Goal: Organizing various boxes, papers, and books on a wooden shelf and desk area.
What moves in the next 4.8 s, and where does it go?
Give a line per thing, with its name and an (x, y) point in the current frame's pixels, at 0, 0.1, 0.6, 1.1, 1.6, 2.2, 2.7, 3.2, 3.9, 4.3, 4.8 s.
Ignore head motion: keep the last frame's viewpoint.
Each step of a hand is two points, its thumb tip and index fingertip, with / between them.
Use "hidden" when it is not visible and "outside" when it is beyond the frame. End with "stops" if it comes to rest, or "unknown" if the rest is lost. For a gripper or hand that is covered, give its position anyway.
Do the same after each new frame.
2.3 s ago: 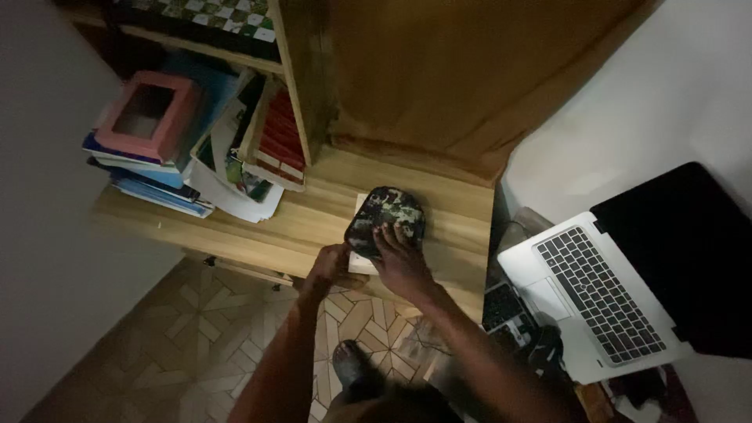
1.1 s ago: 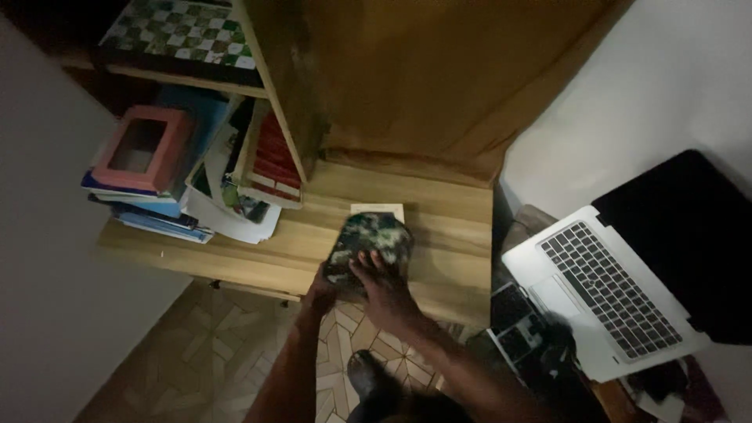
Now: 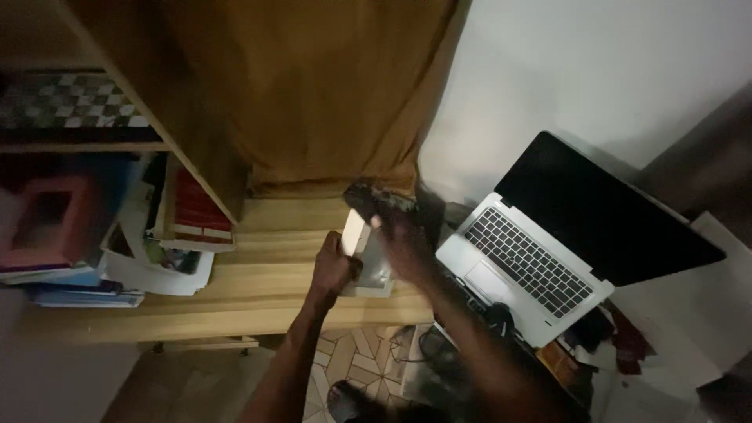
camouflage and black cleaning pad: (378, 203) (384, 210) (399, 180) (397, 184) (409, 174) (411, 212) (433, 191) (451, 173) (411, 191) (389, 160) (404, 217)
cream box with clear window: (369, 255) (372, 256) (376, 244) (351, 223) (372, 234) (389, 211) (418, 220) (456, 212) (429, 265) (422, 240) (370, 226)
left hand: (358, 264)/(347, 251) (354, 266)/(343, 248) (352, 260)/(356, 237) (360, 251)/(364, 221) (360, 240)/(359, 226) (383, 234)/(393, 225) (420, 233)/(421, 232) (458, 224)/(426, 212) (407, 231)/(431, 215) (378, 248)/(413, 223) (426, 240)/(389, 239)
right hand: (377, 222)/(385, 202) (389, 216)/(397, 235) (407, 195)/(406, 212) (373, 223)/(408, 188) (426, 196)/(418, 221) (410, 249)/(409, 243) (446, 218)/(453, 177) (472, 200)/(461, 199) (442, 236)/(454, 198) (453, 171)/(442, 191) (439, 272)/(428, 232)

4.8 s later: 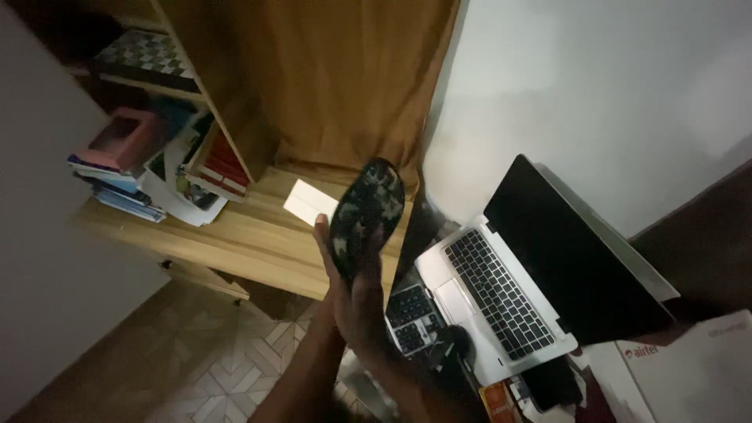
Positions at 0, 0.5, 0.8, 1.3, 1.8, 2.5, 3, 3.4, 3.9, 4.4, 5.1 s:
camouflage and black cleaning pad: (368, 217) (392, 209) (337, 257) stops
cream box with clear window: (311, 206) (341, 217) (290, 194) (17, 142) outside outside outside outside outside outside outside
left hand: (363, 237)/(325, 223) (341, 221)/(330, 178) (310, 207)/(283, 165) (26, 128)/(75, 132) outside/(29, 105) outside outside outside outside outside outside
right hand: (344, 261)/(358, 226) (390, 196)/(389, 198) (342, 181)/(345, 166) (101, 142)/(124, 122) (38, 106)/(84, 90) outside outside outside outside outside outside

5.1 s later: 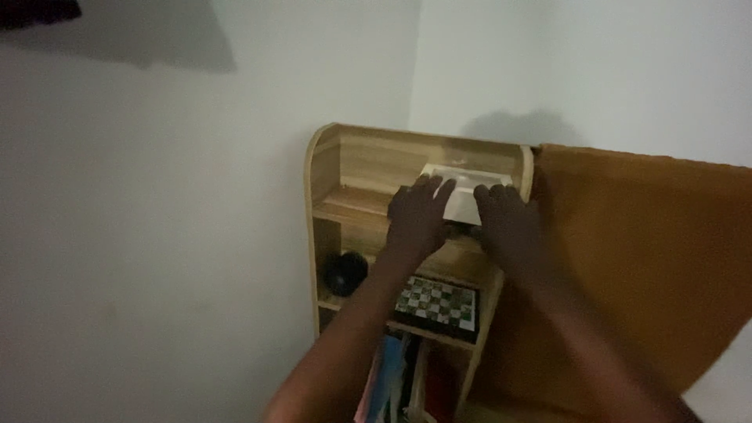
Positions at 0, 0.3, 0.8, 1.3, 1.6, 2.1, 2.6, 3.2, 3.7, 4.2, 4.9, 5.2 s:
cream box with clear window: (464, 194) (459, 195) (456, 193) (441, 204) stops
left hand: (459, 231)/(451, 176) (449, 227)/(446, 182) (446, 217)/(437, 179) (452, 242)/(419, 186) (485, 261)/(444, 229) outside/(599, 411) outside outside outside outside unknown
right hand: (476, 231)/(481, 191) (474, 209)/(482, 162) (465, 221)/(469, 184) (465, 242)/(456, 189) (494, 296)/(490, 238) outside outside outside outside outside unknown

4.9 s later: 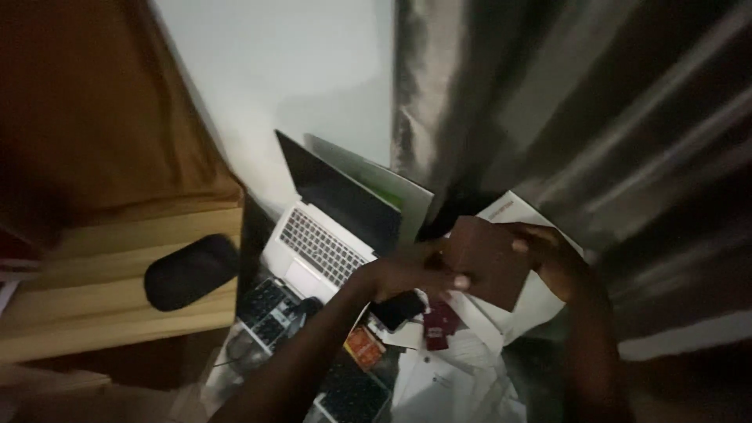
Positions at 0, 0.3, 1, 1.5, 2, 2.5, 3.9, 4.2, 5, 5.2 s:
camouflage and black cleaning pad: (192, 271) (192, 271) (214, 286) (228, 268) (72, 202) (125, 227) (68, 203) (99, 186) (91, 225) (94, 242)
small brown box: (489, 261) (302, 267) (76, 323) (75, 285) (96, 262) (64, 263) hidden (124, 232) (80, 213) (75, 219)
left hand: (463, 280)/(456, 252) (230, 261)/(294, 253) outside/(60, 298) outside/(48, 266) (80, 250)/(83, 231) (11, 244)/(61, 211) (66, 232)/(98, 219) (104, 229)/(81, 217) (13, 208)/(19, 206) (52, 217)/(12, 222)
right hand: (513, 242)/(494, 230) (313, 232)/(324, 240) (199, 307)/(201, 265) (235, 255)/(241, 237) (22, 242)/(40, 209) (92, 219)/(138, 225) (55, 253)/(67, 219) (91, 202)/(114, 195) (93, 195)/(133, 189) (94, 222)/(127, 221)

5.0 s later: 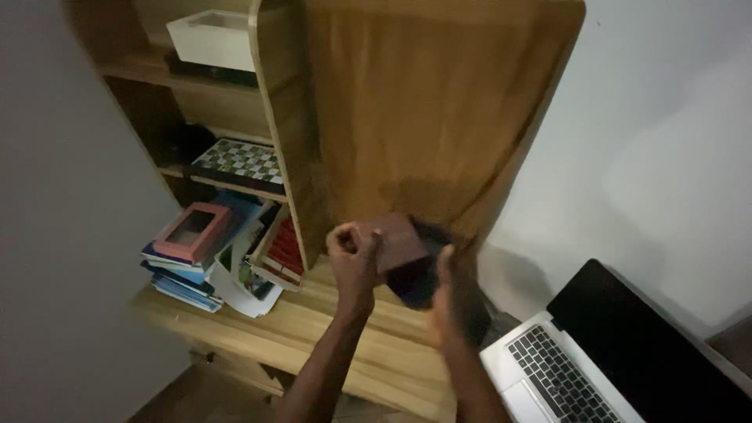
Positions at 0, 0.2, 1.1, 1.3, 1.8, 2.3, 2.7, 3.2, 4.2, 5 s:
camouflage and black cleaning pad: (423, 268) (411, 281) (395, 314) stops
small brown box: (391, 244) (379, 246) (351, 275) (320, 248) (152, 87) (80, 41) outside outside outside (210, 0)
left hand: (378, 231)/(366, 225) (382, 243)/(354, 236) (344, 230)/(358, 243) (310, 188)/(338, 206) (61, 49)/(168, 72) (71, 54)/(137, 64) outside (189, 25)/(196, 3) (196, 8)/outside outside
right hand: (450, 248)/(442, 242) (436, 269)/(417, 265) (365, 320)/(377, 224) (338, 292)/(327, 216) (159, 143)/(194, 85) (101, 93)/(87, 32) (172, 3)/outside outside (193, 5)/outside outside

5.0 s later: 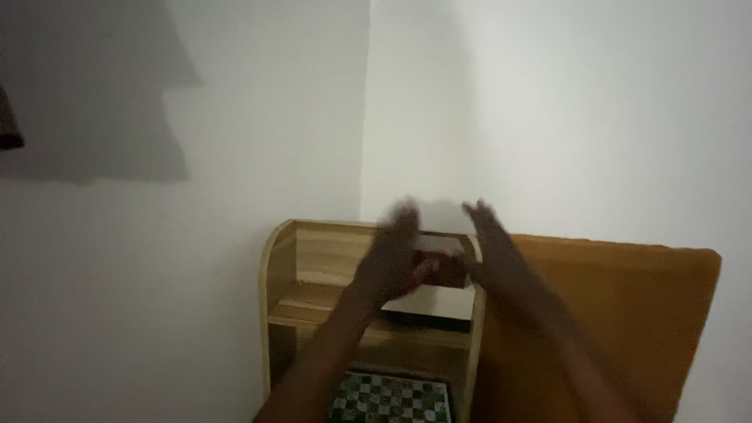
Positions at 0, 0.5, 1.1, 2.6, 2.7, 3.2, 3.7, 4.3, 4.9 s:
small brown box: (441, 261) (446, 263) (498, 266) hidden hidden hidden hidden hidden hidden
left hand: (438, 255)/(402, 194) (447, 276)/(439, 265) (541, 416)/(492, 380) unknown
right hand: (450, 252)/(465, 205) (446, 267)/(450, 245) outside/(602, 362) unknown

